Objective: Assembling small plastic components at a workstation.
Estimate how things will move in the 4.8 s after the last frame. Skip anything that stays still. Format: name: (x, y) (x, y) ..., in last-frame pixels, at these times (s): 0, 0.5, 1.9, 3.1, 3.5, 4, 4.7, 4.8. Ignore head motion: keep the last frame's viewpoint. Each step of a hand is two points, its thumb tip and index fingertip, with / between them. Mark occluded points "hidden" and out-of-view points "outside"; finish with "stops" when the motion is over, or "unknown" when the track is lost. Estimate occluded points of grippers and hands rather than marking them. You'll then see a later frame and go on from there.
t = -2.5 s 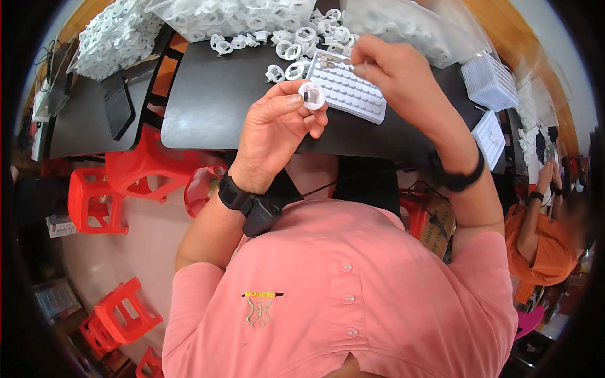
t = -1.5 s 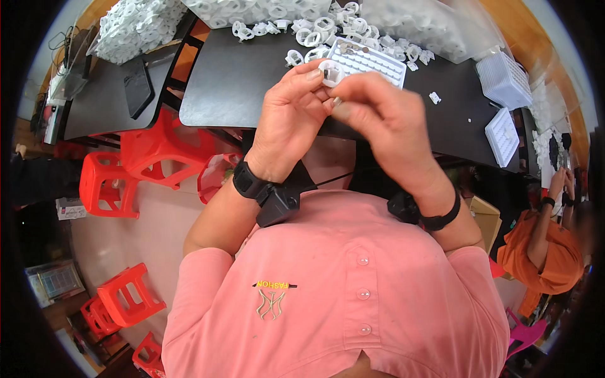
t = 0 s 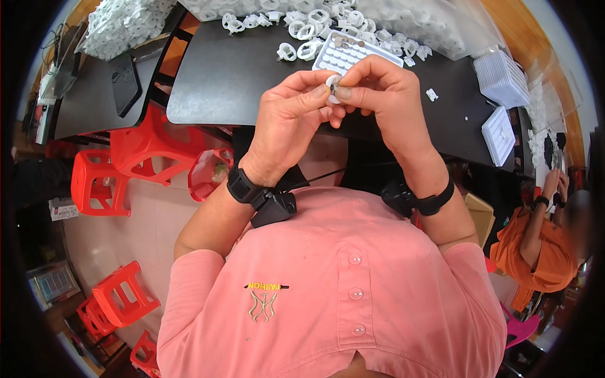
silver button battery: hidden hidden (370, 47) (335, 80) (332, 84) (336, 85) hidden hidden
left hand: (323, 84)/(337, 78) (328, 83)/(341, 77) (322, 78)/(340, 73) (323, 76)/(336, 72) (320, 79)/(333, 74) (327, 89)/(336, 75) (347, 97)/(347, 77) (346, 101)/(348, 77)
right hand: (344, 89)/(348, 88) (372, 62)/(370, 58) (376, 45)/(372, 43) (349, 83)/(349, 86) (343, 85)/(348, 83) (344, 86)/(348, 85) (353, 91)/(354, 91) (354, 90)/(356, 90)

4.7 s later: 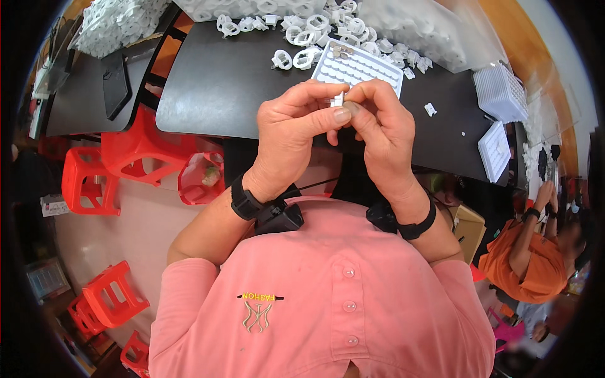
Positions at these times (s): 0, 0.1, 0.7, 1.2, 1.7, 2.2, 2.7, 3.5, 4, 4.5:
white round plastic housing: (337, 101) (339, 102) (339, 108) (342, 108) (344, 110) (342, 115) (347, 112) (334, 112) (316, 93) (316, 93)
small white plastic cover: (430, 110) (430, 110) (430, 110) (430, 110) (430, 110) (430, 110) (430, 110) (427, 114) (426, 147) (370, 111)
left hand: (343, 113)/(344, 90) (342, 117)/(345, 91) (350, 121)/(349, 96) (349, 124)/(352, 95) (353, 125)/(353, 97) (352, 136)/(352, 101) (353, 128)/(355, 100) (327, 115)/(339, 94) (295, 86)/(321, 72) (293, 85)/(316, 73)
right hand: (350, 106)/(352, 106) (351, 105)/(353, 106) (353, 111)/(356, 114) (356, 110)/(359, 111) (358, 114)/(362, 115) (358, 114)/(360, 115) (360, 120)/(358, 119) (438, 121)/(438, 118) (427, 167)/(437, 155) (383, 118)/(385, 114)

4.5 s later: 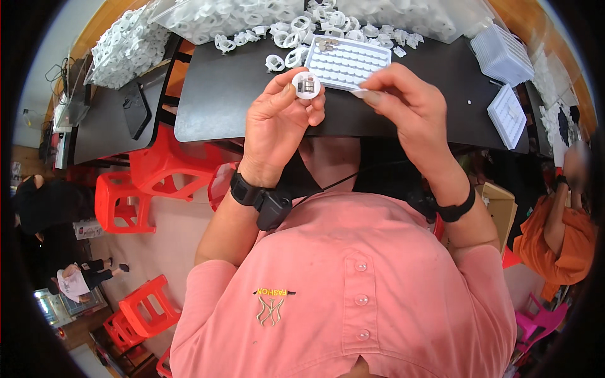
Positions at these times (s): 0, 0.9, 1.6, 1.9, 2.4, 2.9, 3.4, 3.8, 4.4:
white round plastic housing: (274, 63) (274, 63) (274, 63) (274, 63) (274, 63) (270, 65) (321, 75) (329, 78) (332, 80)
small white plastic cover: (359, 93) (308, 90) (311, 90) (313, 89) hidden hidden hidden hidden hidden
left hand: (282, 82)/(303, 68) (290, 83)/(309, 70) (291, 84)/(309, 74) (297, 85)/(316, 75) (254, 60)/(256, 50) (271, 61)/(265, 57) (296, 69)/(308, 66) (306, 74)/(328, 62) (316, 82)/(326, 67)
right hand: (371, 96)/(373, 92) (314, 84)/(310, 87) (316, 86)/(319, 75) (314, 88)/(316, 74) outside (358, 83)/(358, 77) (328, 67)/(323, 62) (338, 65)/(331, 50) (340, 74)/(339, 68)

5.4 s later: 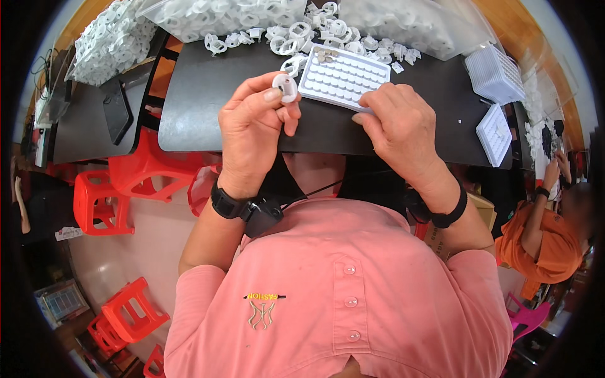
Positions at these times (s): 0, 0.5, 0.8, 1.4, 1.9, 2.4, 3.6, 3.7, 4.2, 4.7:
white round plastic housing: (285, 88) (292, 89) (300, 86) (305, 83) (303, 68) (317, 73) (322, 108) (322, 109) (297, 97) (299, 100)
white button battery tray: (345, 79) (351, 85) stops
silver button battery: hidden hidden hidden (332, 71) (307, 127) (297, 139) (322, 108) (322, 110) (298, 98) (300, 101)
left hand: (273, 93)/(287, 76) (273, 87)/(290, 76) (279, 83)/(296, 74) (289, 82)/(303, 72) (285, 67)/(302, 55) (297, 71)/(317, 64) (305, 100)/(325, 92) (306, 101)/(326, 94) (273, 87)/(303, 84) (275, 90)/(304, 85)
right hand: (364, 116)/(372, 110) (381, 122)/(386, 114) (379, 102)/(380, 93) (340, 72)/(342, 67) (317, 127)/(321, 121) (311, 144)/(304, 139) (333, 109)/(334, 107) (334, 111)/(337, 109) (353, 62)/(345, 57) (341, 70)/(331, 69)

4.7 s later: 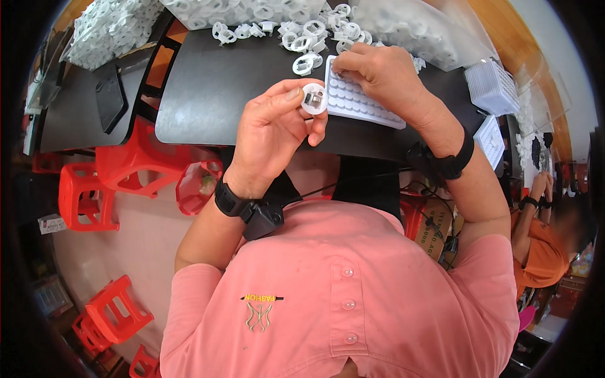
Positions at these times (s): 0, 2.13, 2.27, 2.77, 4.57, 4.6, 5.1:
white round plastic housing: (314, 98) (321, 98) (320, 98) (318, 96) (337, 108) (337, 108) (333, 114)
left hand: (291, 85)/(320, 84) (307, 89)/(326, 84) (304, 88)/(325, 83) (305, 88)/(324, 84) (343, 121)/(343, 96) (343, 122)/(343, 97) (331, 121)/(337, 97)
right hand: (351, 72)/(342, 70) (327, 98)/(333, 100) (329, 97)/(335, 98) (327, 99)/(333, 99) (352, 113)/(352, 112) (352, 113)/(353, 112) (417, 80)/(410, 71)

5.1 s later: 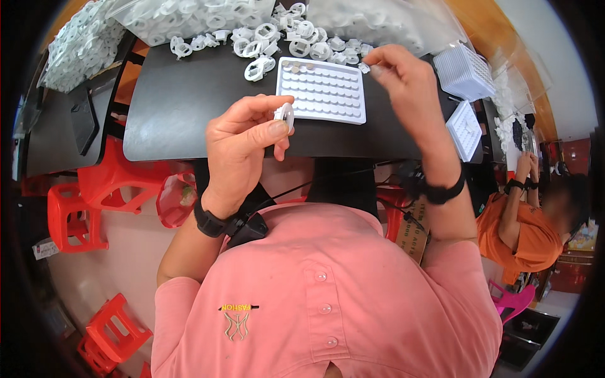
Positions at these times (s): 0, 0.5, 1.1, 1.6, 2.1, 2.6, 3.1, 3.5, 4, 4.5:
white round plastic housing: (285, 117) (289, 121) (283, 124) (284, 123) (283, 122) (274, 117) (261, 105) (259, 103) (266, 102) (266, 104)
small white plastic cover: hidden hidden (397, 64) (380, 94) (383, 101) (384, 124) (384, 150) (347, 129) (271, 102) (268, 105)
left hand: (282, 124)/(288, 98) (286, 130)/(293, 101) (278, 130)/(287, 105) (279, 131)/(286, 103) (273, 128)/(283, 102) (260, 123)/(275, 96) (238, 104)/(270, 89) (234, 98)/(267, 86) (244, 101)/(270, 81) (247, 102)/(269, 81)
right hand: (376, 72)/(369, 63) (379, 57)/(374, 49) (399, 61)/(399, 58) (389, 100)/(381, 86) (387, 104)/(381, 100) (379, 124)/(384, 111) (380, 162)/(387, 152) (353, 133)/(358, 127) (282, 95)/(281, 98) (278, 100)/(279, 102)

